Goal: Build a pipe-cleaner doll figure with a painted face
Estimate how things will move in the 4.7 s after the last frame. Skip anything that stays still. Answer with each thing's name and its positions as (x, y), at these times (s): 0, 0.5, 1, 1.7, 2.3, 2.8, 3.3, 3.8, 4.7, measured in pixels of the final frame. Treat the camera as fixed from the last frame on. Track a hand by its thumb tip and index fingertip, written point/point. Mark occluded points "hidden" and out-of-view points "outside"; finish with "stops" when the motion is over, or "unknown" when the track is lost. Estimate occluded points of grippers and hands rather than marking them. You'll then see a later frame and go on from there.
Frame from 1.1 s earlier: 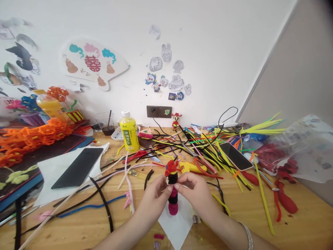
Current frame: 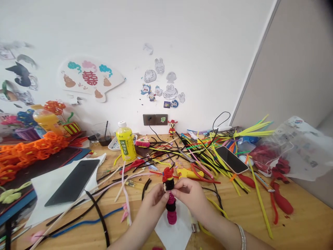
pink and black pipe-cleaner doll with red hat: (170, 195) (170, 194) (169, 195) (170, 195) (170, 196) (170, 197) (167, 189) (170, 186) (171, 189)
left hand: (173, 193)/(171, 194) (174, 193)/(173, 193) (173, 193)/(170, 196) (173, 194)/(174, 196) (175, 194)/(173, 197) (174, 197)/(174, 196) (170, 187)/(168, 186) (169, 188)/(167, 185) (163, 184)/(154, 165)
right hand: (172, 192)/(174, 193) (172, 191)/(174, 192) (172, 193)/(175, 193) (171, 193)/(174, 193) (171, 194)/(174, 194) (173, 198)/(176, 200) (169, 193)/(167, 187) (171, 189)/(166, 182) (168, 192)/(163, 187)

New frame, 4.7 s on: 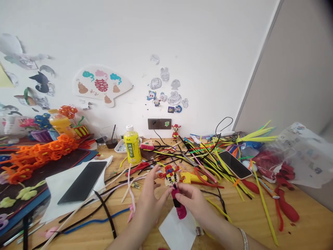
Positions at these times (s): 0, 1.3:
left hand: (168, 186)/(160, 167) (179, 192)/(181, 190)
right hand: (174, 193)/(168, 189) (177, 191)/(177, 198)

